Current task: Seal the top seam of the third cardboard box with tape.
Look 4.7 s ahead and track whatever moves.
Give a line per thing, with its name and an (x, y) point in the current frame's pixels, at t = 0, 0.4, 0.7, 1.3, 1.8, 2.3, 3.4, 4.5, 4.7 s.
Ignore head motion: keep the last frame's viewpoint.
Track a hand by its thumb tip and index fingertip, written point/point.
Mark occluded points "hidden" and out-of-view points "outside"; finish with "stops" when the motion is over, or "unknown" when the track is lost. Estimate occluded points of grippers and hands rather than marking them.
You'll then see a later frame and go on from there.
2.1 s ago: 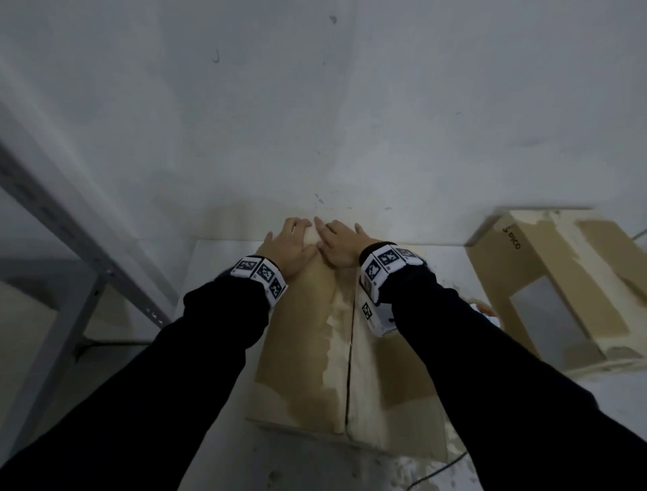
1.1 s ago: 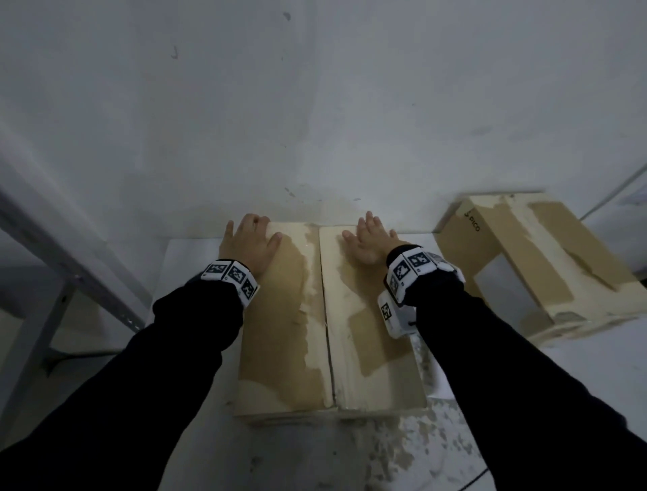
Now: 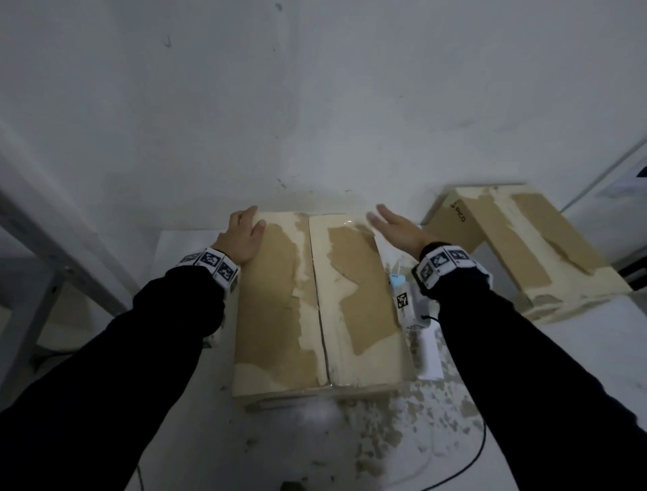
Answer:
blue and white tape dispenser with clear tape roll: (412, 299) (412, 299) (427, 311) (508, 261) (518, 306) (401, 370) (286, 387) (279, 379) (299, 365)
left hand: (263, 220)/(254, 209) (276, 253)/(260, 224) (280, 270)/(261, 235) (330, 282)/(322, 262) (371, 302)/(399, 307) (296, 385)/(308, 386) (248, 390)/(204, 385) (239, 392)/(236, 377) (236, 389)/(235, 375)
right hand: (365, 216)/(377, 206) (414, 310)/(432, 305) (411, 332)/(426, 330) (453, 294)/(468, 303) (436, 335)/(449, 334) (377, 388)/(381, 358) (302, 410)/(317, 397) (305, 394)/(309, 387) (317, 389)/(330, 385)

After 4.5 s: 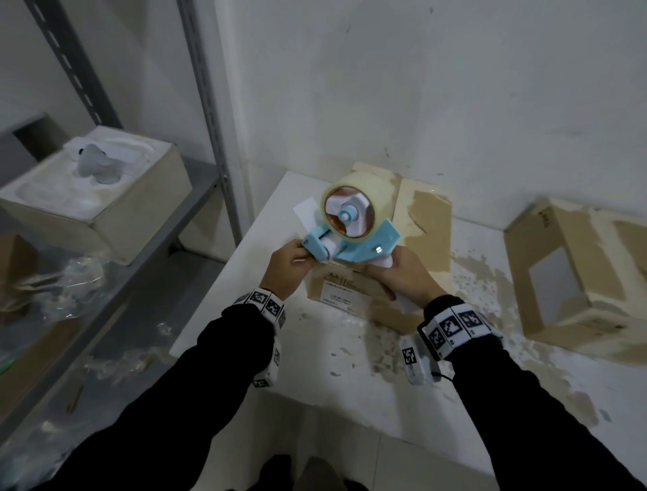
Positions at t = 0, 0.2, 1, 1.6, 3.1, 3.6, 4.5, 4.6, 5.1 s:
blue and white tape dispenser with clear tape roll: (353, 230) (364, 228) (367, 229) (414, 237) (490, 264) (544, 276) (505, 306) (503, 323) (495, 295)
left hand: (317, 258)/(317, 251) (314, 256)/(316, 251) (329, 263)/(327, 257) (326, 259)/(329, 249) (418, 277)/(411, 263) (408, 269)/(404, 255) stops
right hand: (361, 264)/(365, 265) (371, 263)/(380, 269) (372, 266)/(379, 265) (428, 276)/(434, 277) (501, 303)/(517, 298) (537, 311)/(553, 307) (536, 317)/(547, 316) (534, 336)/(544, 335) (482, 325)/(481, 325)

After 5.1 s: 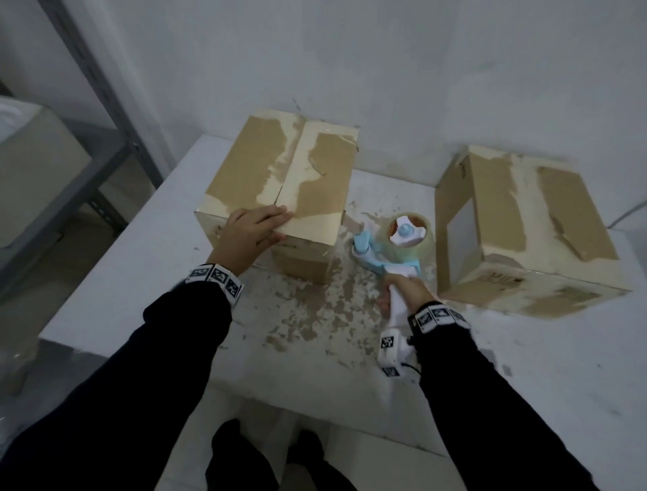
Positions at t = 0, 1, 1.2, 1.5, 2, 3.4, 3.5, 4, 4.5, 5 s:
left hand: (284, 230)/(289, 212) (219, 219)/(237, 200) (210, 218)/(237, 208) (213, 219)/(237, 208) (214, 216)/(237, 205) (217, 210)/(238, 197) (215, 209)/(239, 197) (218, 204)/(239, 192) (216, 193)/(238, 181) (214, 194)/(242, 181)
right hand: (382, 287)/(384, 287) (251, 224)/(255, 202) (254, 229)/(261, 216) (241, 229)/(252, 216) (272, 226)/(285, 213) (330, 243)/(344, 223) (333, 243)/(344, 223) (338, 240)/(339, 236) (325, 217)/(334, 220) (328, 222)/(334, 229)

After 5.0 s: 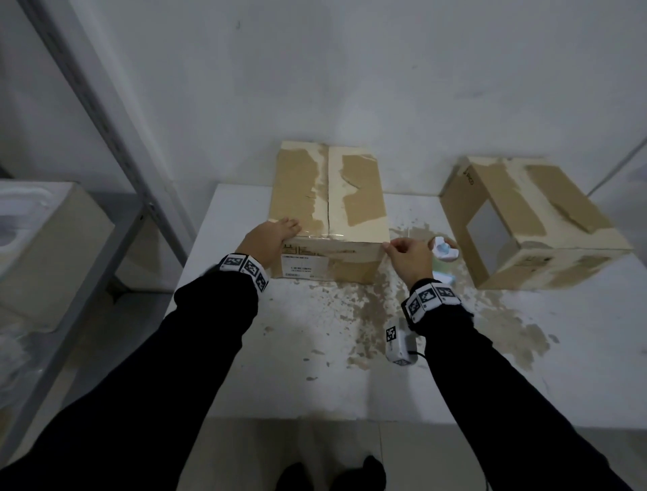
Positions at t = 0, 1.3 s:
left hand: (280, 235)/(300, 220) (314, 265)/(312, 232)
right hand: (385, 241)/(388, 246) (414, 267)/(417, 254)

